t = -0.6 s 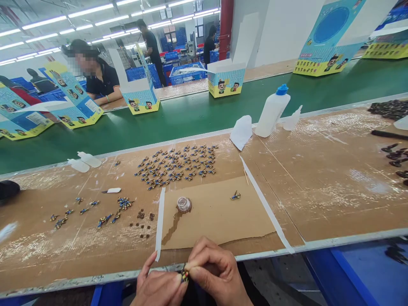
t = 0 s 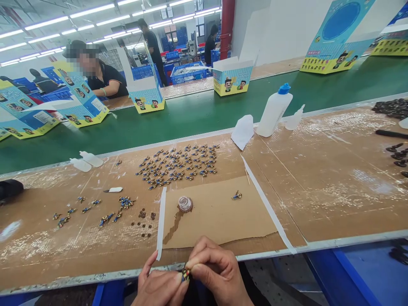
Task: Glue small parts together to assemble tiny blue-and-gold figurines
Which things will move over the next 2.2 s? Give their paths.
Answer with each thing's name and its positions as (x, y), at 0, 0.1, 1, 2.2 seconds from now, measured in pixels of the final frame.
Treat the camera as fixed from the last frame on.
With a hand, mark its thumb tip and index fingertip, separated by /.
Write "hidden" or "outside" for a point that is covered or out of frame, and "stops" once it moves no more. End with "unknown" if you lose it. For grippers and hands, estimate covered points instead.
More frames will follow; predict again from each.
tiny blue-and-gold figurine: (186, 275) (185, 275) (187, 281) (191, 281)
left hand: (179, 274)/(182, 282) (179, 276)/(182, 284) (180, 277)/(182, 287) (180, 283)/(184, 287)
right hand: (195, 269)/(187, 270) (196, 265)/(189, 266) (193, 279)/(191, 274) (200, 278)/(194, 276)

